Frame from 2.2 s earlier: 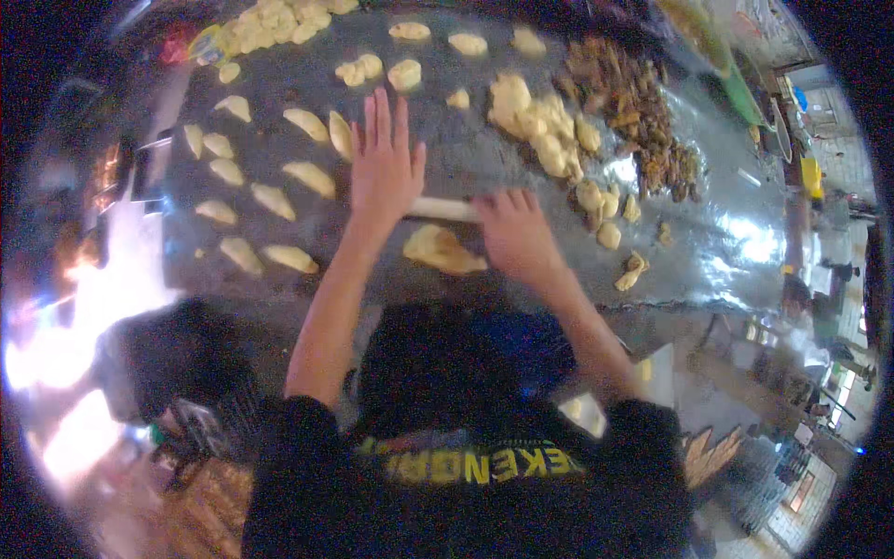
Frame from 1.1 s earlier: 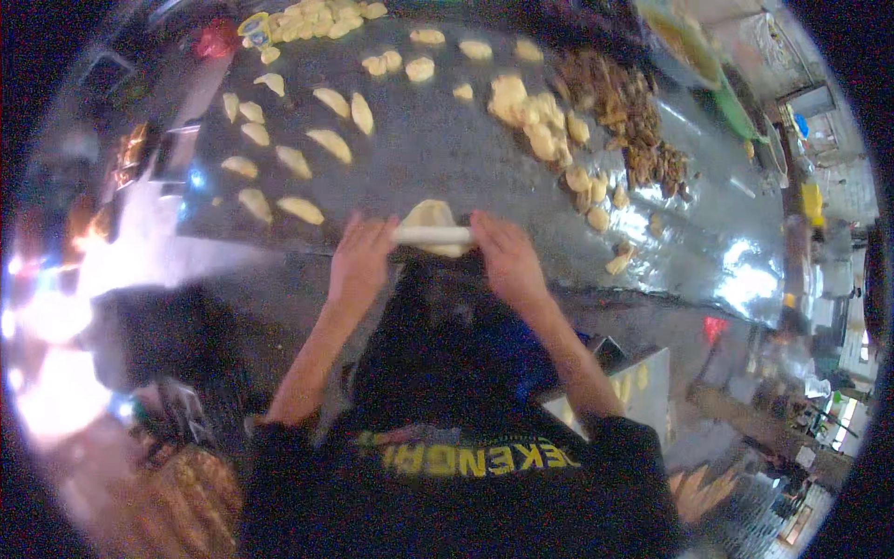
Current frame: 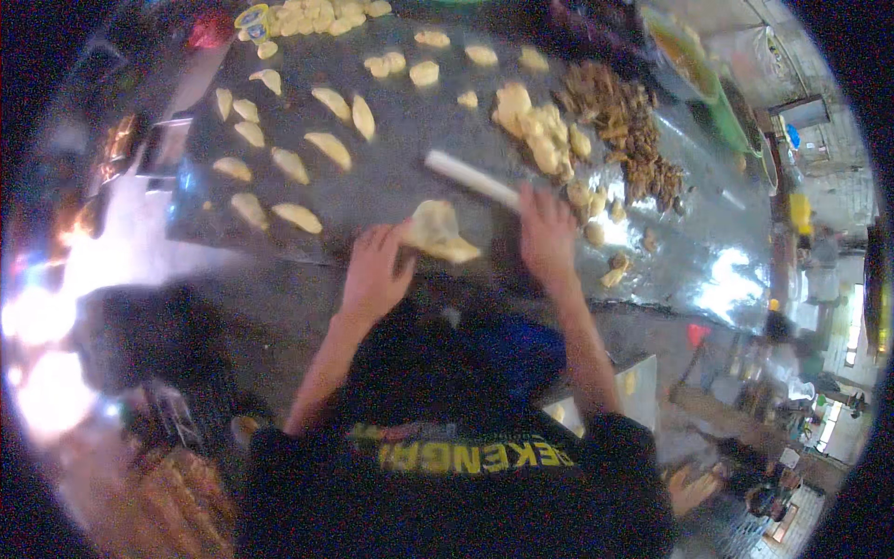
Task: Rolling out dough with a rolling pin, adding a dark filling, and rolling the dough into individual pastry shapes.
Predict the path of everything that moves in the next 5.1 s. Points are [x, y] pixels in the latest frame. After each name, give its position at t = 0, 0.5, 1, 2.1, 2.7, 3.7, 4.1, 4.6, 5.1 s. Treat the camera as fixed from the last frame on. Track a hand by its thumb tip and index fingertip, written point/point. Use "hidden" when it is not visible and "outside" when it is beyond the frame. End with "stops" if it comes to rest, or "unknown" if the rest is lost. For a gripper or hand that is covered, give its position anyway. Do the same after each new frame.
white rolling pin: [489, 187] [538, 167] stops
pale pastry dough piece: [437, 232] [433, 225] [442, 203] [305, 70] [294, 79] stops
pale pastry dough piece: [384, 64] [384, 64] [384, 64] [384, 64] [384, 64] [383, 64] [381, 115] [478, 208] [345, 154]
left hand: [408, 260]/[405, 223] [408, 243]/[402, 231] [407, 134]/[388, 107] [260, 234]/[239, 216] [228, 208]/[214, 191] [353, 107]/[352, 93] [397, 146]/[399, 137] [477, 230]/[470, 203] [352, 165]/[354, 154]
right hand: [521, 222]/[520, 193] [465, 245]/[467, 230] [488, 159]/[495, 146] [315, 74]/[317, 68] [354, 37]/[350, 20] [387, 79]/[397, 62] [403, 126]/[398, 100] [500, 233]/[495, 210] [523, 201]/[515, 199]

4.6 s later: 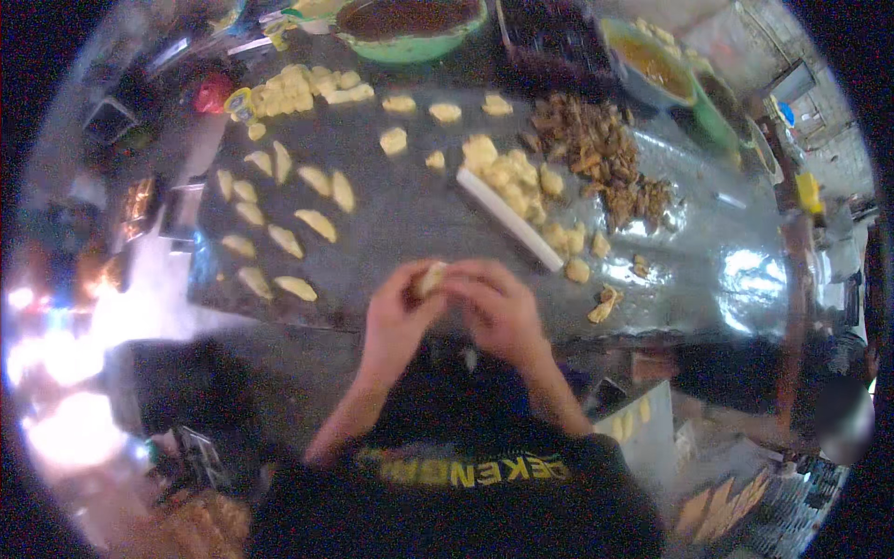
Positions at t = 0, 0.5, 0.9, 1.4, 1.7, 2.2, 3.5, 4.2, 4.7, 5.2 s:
pale pastry dough piece: [430, 278] [325, 238] [341, 202] [355, 207] [376, 209] [388, 232] [356, 91] [436, 321] [455, 281] [407, 245]
small dough scrap: hidden [495, 282] [420, 147] stops
brown filling slice: hidden hidden hidden hidden hidden hidden hidden hidden [586, 234] [410, 250]
left hand: [442, 294]/[435, 269] [333, 244]/[336, 232] [340, 217]/[344, 201] [353, 221]/[359, 207] [360, 219]/[358, 188] [432, 244]/[423, 217] [336, 216]/[348, 205] [420, 304]/[436, 312] [442, 284]/[447, 276] [405, 244]/[422, 246]
right hand: [461, 296]/[449, 277] [467, 268]/[462, 265] [380, 184]/[383, 169] [372, 205]/[378, 184] [386, 234]/[385, 213] [435, 230]/[410, 225] [379, 58]/[367, 86] [521, 298]/[516, 287] [563, 231]/[572, 220] [428, 285]/[412, 263]

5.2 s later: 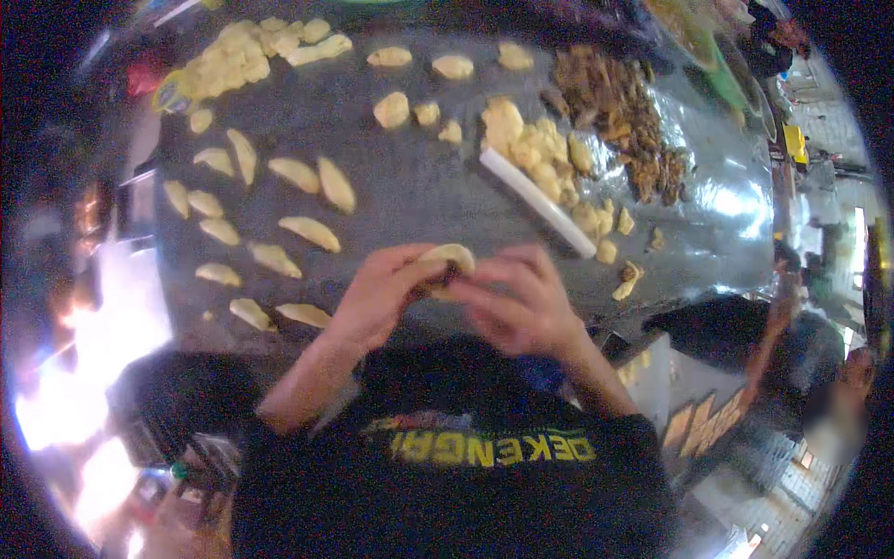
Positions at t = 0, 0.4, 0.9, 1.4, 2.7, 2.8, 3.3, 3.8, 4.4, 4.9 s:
white rolling pin: [539, 203] [539, 203] [539, 203] [539, 203] [465, 279] [456, 294] [454, 281] [460, 235] [449, 305] [448, 292]
pale pastry dough piece: [446, 266] [467, 346] [510, 373] [455, 293] stops
left hand: [440, 261]/[455, 254] [474, 337]/[481, 328] [505, 376]/[511, 364] [426, 298]/[424, 291] [438, 319]/[426, 288] [426, 315]/[421, 281] [432, 270]/[414, 225] [430, 163]/[407, 119] [412, 302]/[400, 262] [403, 297]/[399, 265]
right hand: [474, 308]/[460, 293] [482, 325]/[490, 309] [531, 367]/[524, 358] [492, 285]/[489, 278] [509, 294]/[503, 269] [494, 300]/[483, 276] [479, 271]/[483, 231] [497, 229]/[495, 191] [492, 318]/[489, 289] [497, 292]/[488, 266]

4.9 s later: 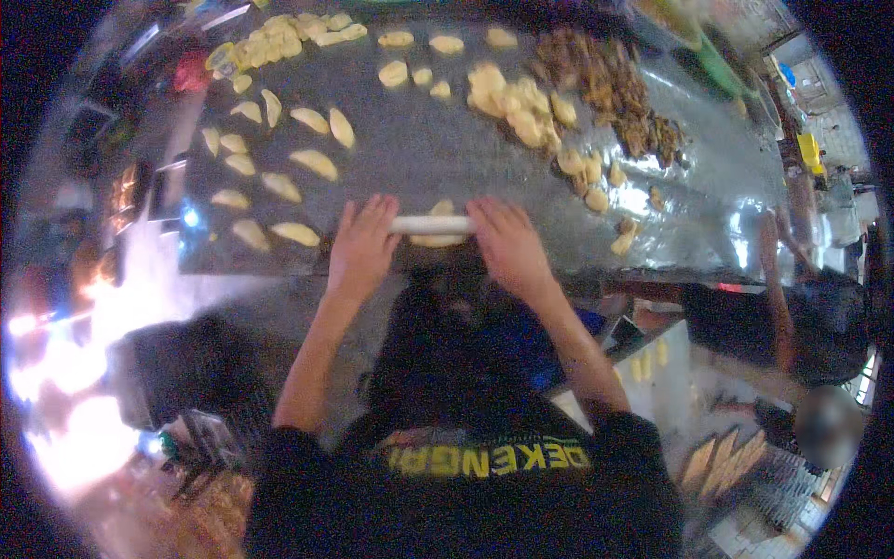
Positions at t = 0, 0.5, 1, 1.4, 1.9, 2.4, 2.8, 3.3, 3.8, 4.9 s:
white rolling pin: [433, 225] [447, 179] [445, 215] [440, 240] [530, 174] [540, 157] stops
pale pastry dough piece: [440, 228] [440, 228] [440, 228] [440, 228] [444, 226] [437, 225] [441, 199] [428, 180] [371, 119] [371, 119]
pale pastry dough piece: [393, 73] [393, 73] [393, 73] [393, 73] [393, 73] [393, 73] [393, 73] [393, 73] [393, 77] [393, 202]
left hand: [394, 237]/[391, 203] [418, 130]/[396, 92] [408, 204]/[395, 164] [394, 255]/[395, 225] [415, 255]/[411, 230] [405, 237]/[401, 226] [409, 156]/[382, 125] [365, 187]/[334, 155] [299, 208]/[274, 181] [435, 207]/[432, 185]
right hand: [485, 234]/[474, 204] [482, 147]/[491, 118] [492, 230]/[483, 203] [500, 249]/[482, 223] [559, 212]/[564, 191] [463, 243]/[465, 227] [490, 172]/[497, 161] [453, 180]/[452, 161] [409, 89]/[401, 69] [440, 198]/[411, 193]

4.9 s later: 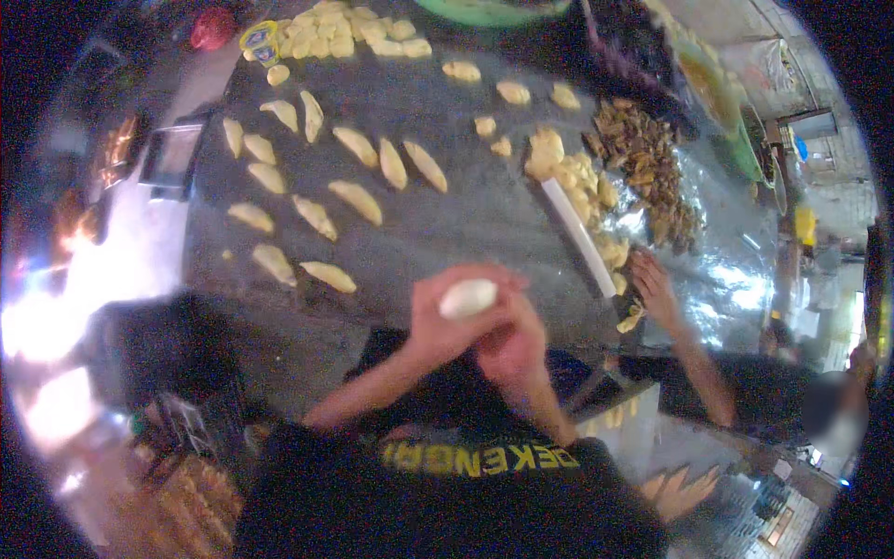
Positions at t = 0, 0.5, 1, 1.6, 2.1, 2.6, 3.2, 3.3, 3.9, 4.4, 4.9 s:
pale pastry dough piece: [468, 298] outside outside [446, 314] [490, 311] [445, 263] [497, 283] [510, 298] [551, 384] [465, 352] [473, 320]
brown filling slice: hidden hidden hidden hidden hidden [663, 211] [525, 276] [512, 302] hidden hidden hidden
left hand: [500, 303]/[500, 279] [390, 256]/[374, 201] [331, 242]/[335, 222] [423, 320]/[435, 315] [474, 288]/[495, 288] [437, 248]/[452, 244] [482, 269]/[496, 263] [494, 284]/[511, 275] [537, 376]/[535, 359] [454, 348]/[458, 337] [441, 324]/[450, 308]
right hand: [511, 301]/[479, 284] outside outside [449, 313]/[437, 312] [564, 309]/[564, 293] [665, 221]/[666, 219] [549, 287]/[553, 271] [531, 315]/[534, 298] [534, 420]/[549, 404] [478, 364]/[484, 349] [504, 330]/[507, 317]

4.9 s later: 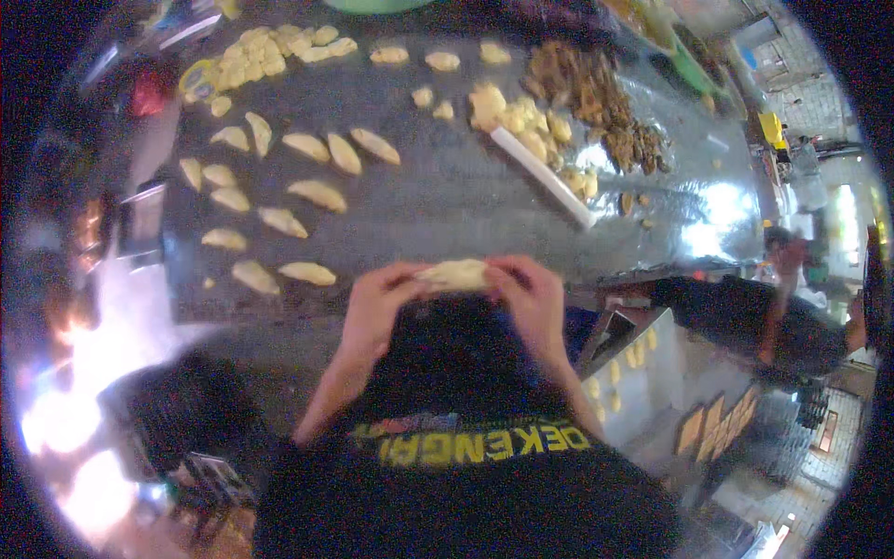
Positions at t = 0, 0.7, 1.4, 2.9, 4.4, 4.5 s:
white rolling pin: [543, 176] [543, 176] [543, 176] [466, 200] [466, 258] [468, 258]
pale pastry dough piece: [455, 275] [477, 265] [473, 243] [465, 240] stops
left hand: [426, 290]/[432, 273] [457, 269]/[461, 261] [434, 256]/[432, 240] [436, 150]/[421, 109] [427, 274]/[428, 240] [430, 275]/[430, 238]
right hand: [489, 277]/[489, 265] [501, 263]/[500, 254] [502, 261]/[504, 238] [497, 165]/[502, 130] [520, 265]/[504, 240] [521, 266]/[504, 243]

